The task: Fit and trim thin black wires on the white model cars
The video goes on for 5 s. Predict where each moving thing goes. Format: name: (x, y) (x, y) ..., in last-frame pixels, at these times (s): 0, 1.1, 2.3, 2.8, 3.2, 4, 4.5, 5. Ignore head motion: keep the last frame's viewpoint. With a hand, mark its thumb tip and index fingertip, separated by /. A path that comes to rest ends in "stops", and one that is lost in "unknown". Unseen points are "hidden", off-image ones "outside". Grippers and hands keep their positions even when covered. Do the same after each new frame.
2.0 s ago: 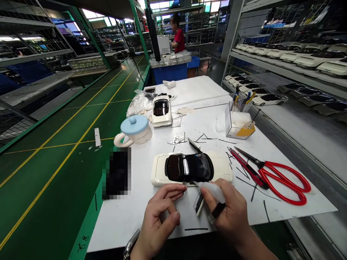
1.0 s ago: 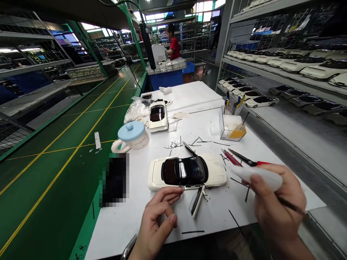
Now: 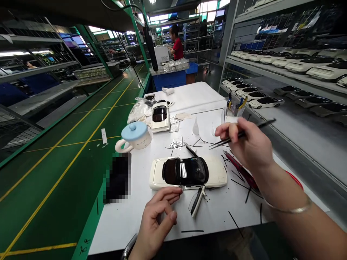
black tweezers: (242, 134) (211, 176) (204, 174) (208, 175) (206, 176) (204, 180) (198, 182) (205, 177)
left hand: (176, 210)/(176, 226) (175, 210)/(175, 220) (181, 183)/(177, 172) stops
right hand: (232, 120)/(224, 137) (194, 179)/(202, 180) (194, 181)/(200, 179) (196, 181)/(202, 181) (195, 181)/(201, 181) (194, 181)/(199, 184) (192, 180)/(194, 185) (195, 177)/(200, 181)

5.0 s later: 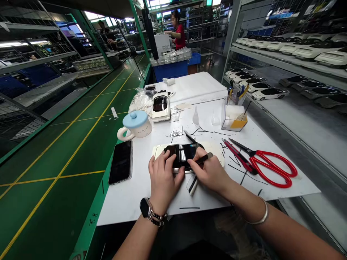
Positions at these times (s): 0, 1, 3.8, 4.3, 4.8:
black tweezers: (201, 160) (196, 161) (214, 168) (220, 172) (299, 114)
thin black wire: hidden hidden hidden (205, 165) (264, 113)
right hand: (191, 160)/(196, 163) (188, 162)/(191, 165) (202, 159)/(200, 157) (208, 161)/(207, 157) (285, 104)/(292, 95)

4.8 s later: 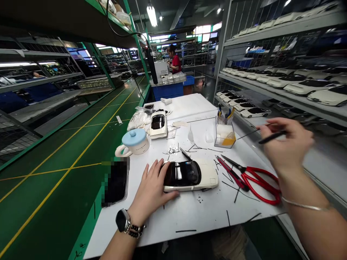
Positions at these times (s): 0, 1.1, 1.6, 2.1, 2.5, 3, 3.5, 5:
white model car with black roof: (185, 175) (182, 206) (181, 195) (181, 177) (187, 177) (192, 175) (194, 174) (194, 173)
black tweezers: (273, 136) (208, 227) (206, 190) (232, 195) (235, 199) (233, 193) (230, 172) (220, 156)
left hand: (176, 192)/(170, 164) (174, 235)/(165, 208) (149, 230)/(158, 205) (168, 201)/(160, 174) (181, 206)/(170, 179) (191, 199)/(179, 170) (193, 198)/(182, 171) (192, 198)/(182, 171)
right hand: (262, 129)/(265, 121) (195, 235)/(195, 207) (208, 207)/(198, 189) (230, 183)/(216, 189) (220, 193)/(222, 191) (221, 187)/(224, 188) (216, 174)/(222, 176) (214, 170)/(217, 164)

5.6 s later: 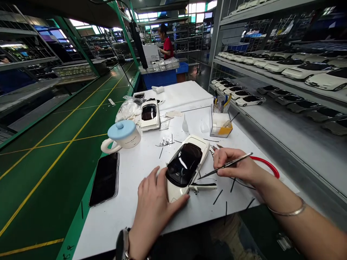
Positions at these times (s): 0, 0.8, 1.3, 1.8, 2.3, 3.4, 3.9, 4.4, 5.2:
white model car with black roof: (185, 166) (185, 164) (184, 164) (181, 161) (181, 161) (182, 162) (179, 167) (178, 168) (180, 163)
black tweezers: (227, 165) (228, 168) (234, 190) (241, 174) (226, 166) (232, 179) (177, 132) (172, 134) (174, 133)
thin black wire: hidden hidden (197, 181) (190, 179) (189, 181) (192, 176) (191, 176) (191, 177) (191, 181)
left hand: (180, 190)/(167, 168) (189, 180)/(195, 181) (190, 176)/(196, 171) (188, 176)/(193, 176) (185, 175)/(190, 174) (190, 172)/(194, 174) (190, 177)/(194, 178) (190, 176)/(194, 179) (187, 176)/(192, 178)
right hand: (217, 173)/(223, 169) (215, 163)/(224, 169) (218, 185)/(229, 189) (224, 171)/(233, 175) (213, 162)/(220, 166) (219, 172)/(229, 175) (169, 139)/(174, 137) (169, 141)/(170, 139) (166, 138)/(171, 138)

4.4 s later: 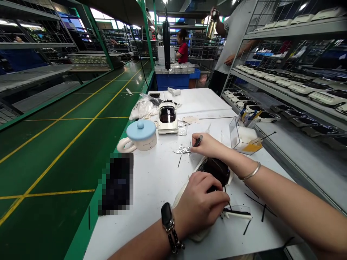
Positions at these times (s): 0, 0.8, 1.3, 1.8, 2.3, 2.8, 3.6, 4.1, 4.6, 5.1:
white model car with black roof: (209, 184) (212, 179) (211, 180) (211, 179) (212, 178) (213, 180) (212, 181) (211, 181) (213, 177) (213, 177)
left hand: (227, 198)/(230, 201) (221, 197)/(228, 201) (221, 197)/(227, 202) (220, 198)/(227, 202) (220, 197)/(226, 201) (222, 198)/(228, 202) (225, 199)/(228, 202) (225, 199)/(228, 202) (223, 198)/(227, 201) (222, 197)/(223, 198)
right hand: (192, 149)/(195, 147) (188, 145)/(193, 146) (184, 146)/(187, 145) (185, 146)/(188, 145) (188, 144)/(190, 143) (186, 142)/(189, 143) (187, 144)/(191, 144) (188, 145)/(192, 145) (189, 144)/(192, 144) (192, 144)/(196, 142)

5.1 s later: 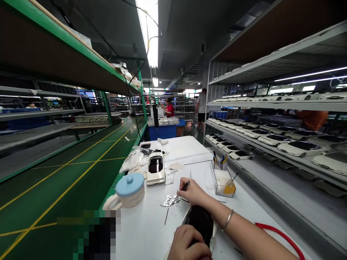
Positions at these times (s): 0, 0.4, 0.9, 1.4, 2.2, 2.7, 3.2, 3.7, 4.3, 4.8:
black tweezers: (185, 188) (186, 187) (188, 188) (187, 189) (187, 189) (186, 189) (186, 189) (186, 189) (191, 186) (241, 210)
right hand: (180, 192)/(182, 189) (180, 192)/(184, 191) (181, 192)/(185, 192) (181, 193)/(185, 192) (181, 193)/(184, 193) (181, 194)/(184, 192) (181, 193)/(183, 192) (181, 193)/(184, 190) (181, 188)/(186, 186) (225, 199)/(234, 207)

